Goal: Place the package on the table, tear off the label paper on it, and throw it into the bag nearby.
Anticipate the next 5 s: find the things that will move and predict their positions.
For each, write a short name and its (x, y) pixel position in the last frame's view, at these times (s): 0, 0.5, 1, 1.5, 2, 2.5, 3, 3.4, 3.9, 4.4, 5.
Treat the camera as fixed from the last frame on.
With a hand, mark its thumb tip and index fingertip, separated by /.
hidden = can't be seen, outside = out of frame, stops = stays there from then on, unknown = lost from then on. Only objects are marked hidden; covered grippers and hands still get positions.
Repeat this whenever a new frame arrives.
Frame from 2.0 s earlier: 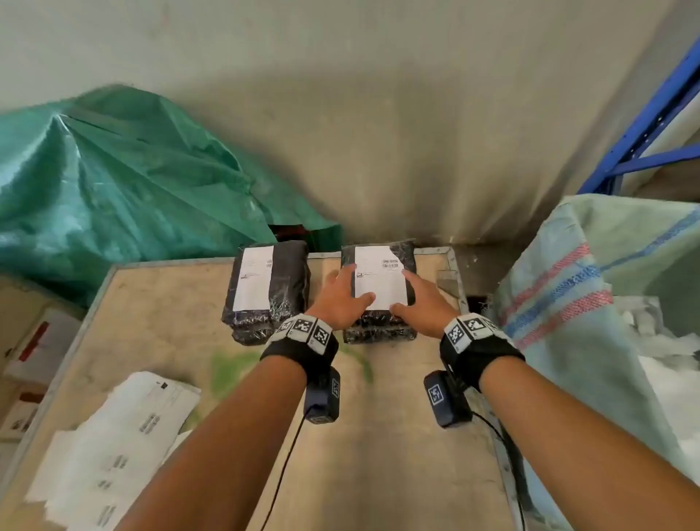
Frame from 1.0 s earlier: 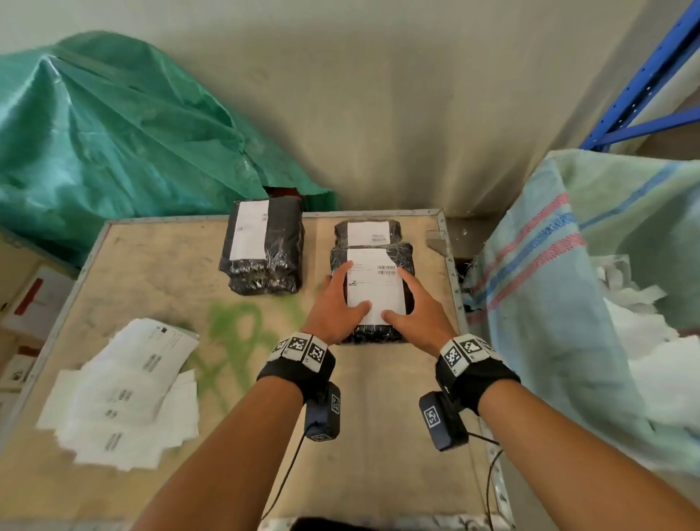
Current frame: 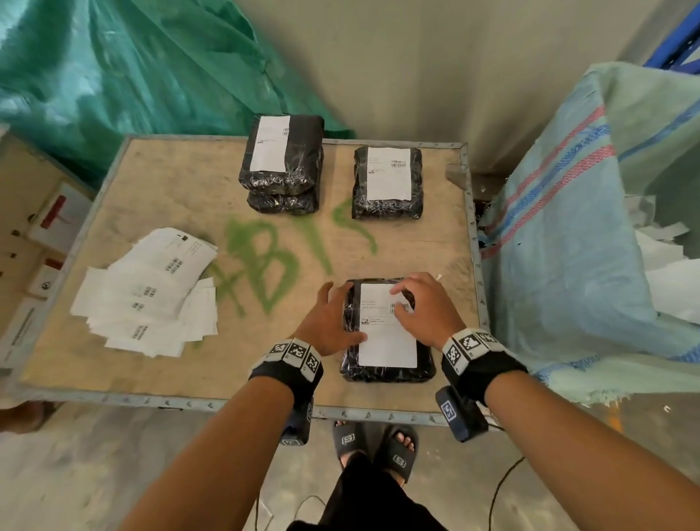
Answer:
left hand: (363, 337)/(348, 281) (373, 346)/(356, 276) (375, 342)/(355, 275) (376, 343)/(355, 277) (379, 339)/(357, 274) (379, 341)/(357, 275) (378, 341)/(357, 275) (379, 342)/(357, 276) (379, 341)/(359, 276) (379, 342)/(358, 277) (377, 363)/(359, 284)
right hand: (396, 306)/(392, 294) (370, 291)/(363, 282) (367, 289)/(364, 288) (369, 288)/(370, 290) (369, 292)/(368, 292) (373, 293)/(373, 294) (372, 295)/(369, 287) (372, 296)/(377, 296) (376, 303)/(377, 275) (377, 304)/(386, 303) (376, 310)/(372, 302)

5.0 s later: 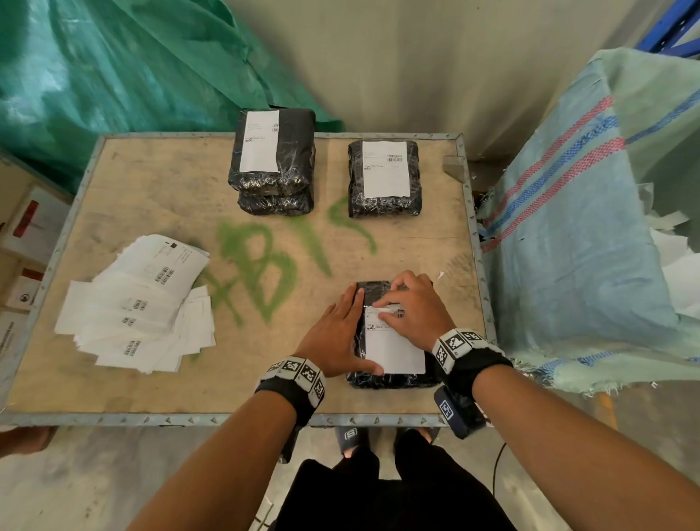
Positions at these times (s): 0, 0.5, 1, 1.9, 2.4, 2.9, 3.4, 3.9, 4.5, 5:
white paper shipping label: (394, 342) (392, 345) (394, 348) (393, 347) (392, 352) (394, 352) (392, 352) stops
right hand: (380, 314)/(376, 305) (383, 315)/(381, 315) (387, 319)/(388, 321) (391, 333)/(382, 305) (392, 330)/(385, 319) (400, 335)/(389, 321) (394, 338)/(378, 317) (401, 335)/(383, 327) (395, 331)/(396, 324) (376, 337)/(375, 333)

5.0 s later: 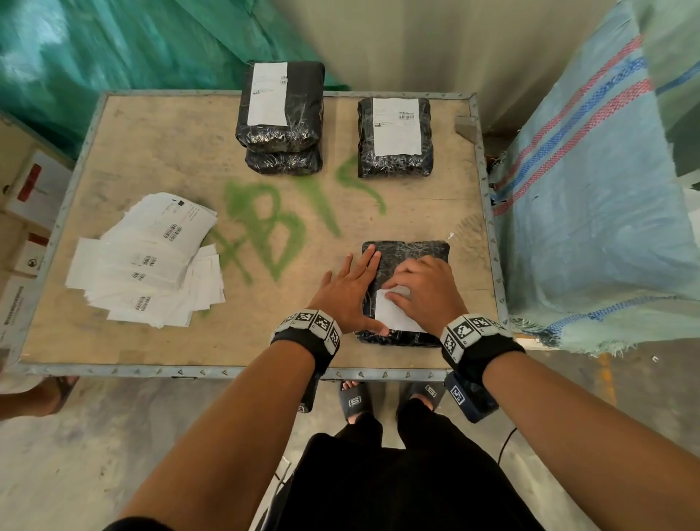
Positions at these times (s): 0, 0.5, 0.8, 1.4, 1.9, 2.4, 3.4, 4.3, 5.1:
right hand: (386, 292)/(385, 289) (394, 295)/(397, 296) (392, 303)/(379, 275) (392, 300)/(386, 301) (385, 311)/(374, 295) (398, 307)/(396, 309) (402, 306)/(385, 303) (397, 298)/(407, 288) (414, 304)/(416, 300)

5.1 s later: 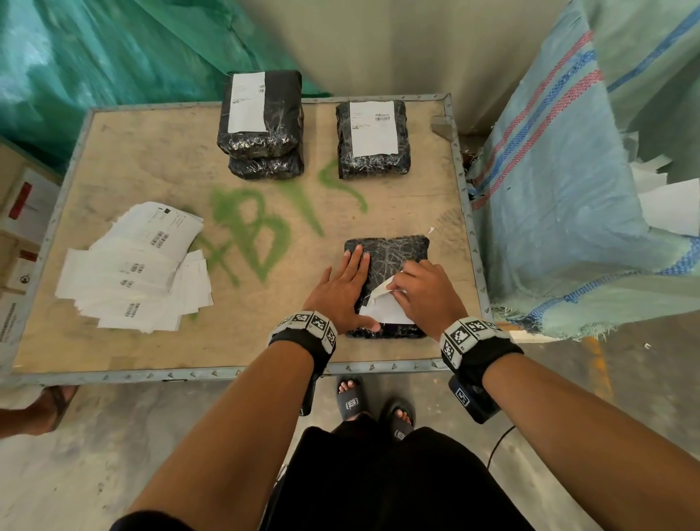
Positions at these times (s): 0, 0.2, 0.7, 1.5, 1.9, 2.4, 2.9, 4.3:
left hand: (380, 329)/(366, 255) (380, 328)/(366, 255) (380, 329)/(366, 256) (380, 329)/(367, 255) (385, 333)/(375, 258) (383, 332)/(374, 260) (383, 332)/(375, 260) (399, 330)/(385, 259)
right hand: (396, 296)/(397, 292) (399, 299)/(397, 295) (406, 299)/(407, 300) (411, 316)/(407, 297) (375, 293)/(402, 278) (389, 305)/(400, 293) (409, 313)/(408, 304) (403, 310)/(414, 301)

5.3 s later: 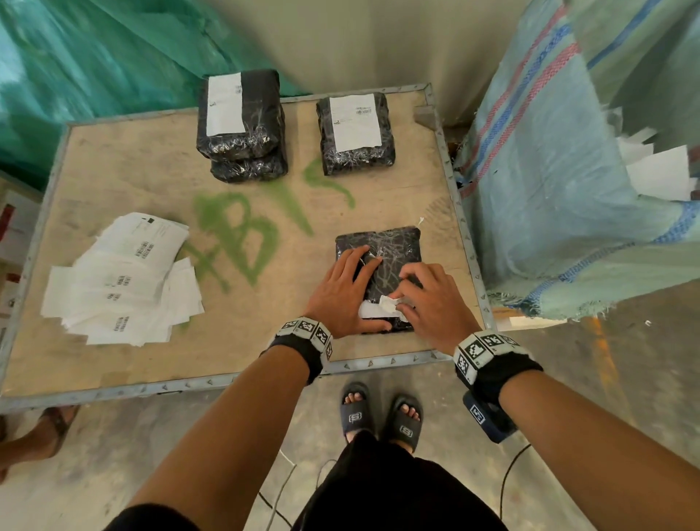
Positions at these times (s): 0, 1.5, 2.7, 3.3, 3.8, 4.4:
white paper shipping label: (387, 307) (404, 310) (427, 303) (431, 284) hidden hidden
right hand: (400, 306)/(400, 298) (406, 310)/(397, 290) (428, 303)/(426, 293) (427, 291)/(431, 308) (435, 286)/(441, 301) (482, 205)/(469, 172)

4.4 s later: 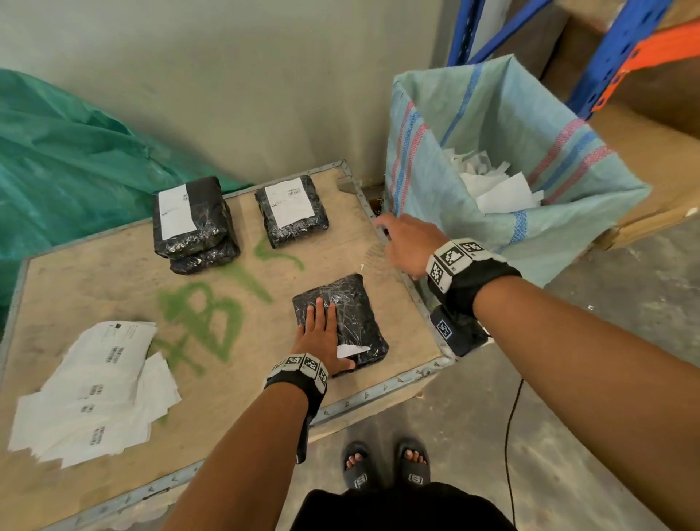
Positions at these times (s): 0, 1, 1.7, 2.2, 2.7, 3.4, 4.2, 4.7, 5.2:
left hand: (356, 361)/(330, 303) (355, 360)/(327, 302) (356, 361)/(328, 302) (355, 361)/(329, 302) (345, 359)/(328, 301) (338, 371)/(306, 333) stops
right hand: (391, 243)/(376, 222) (503, 164)/(507, 142) (490, 181)/(478, 170) (484, 172)/(476, 168) (363, 228)/(363, 233) (328, 355)/(319, 347) (328, 353)/(323, 350) (327, 354)/(320, 351) (329, 351)/(330, 353)

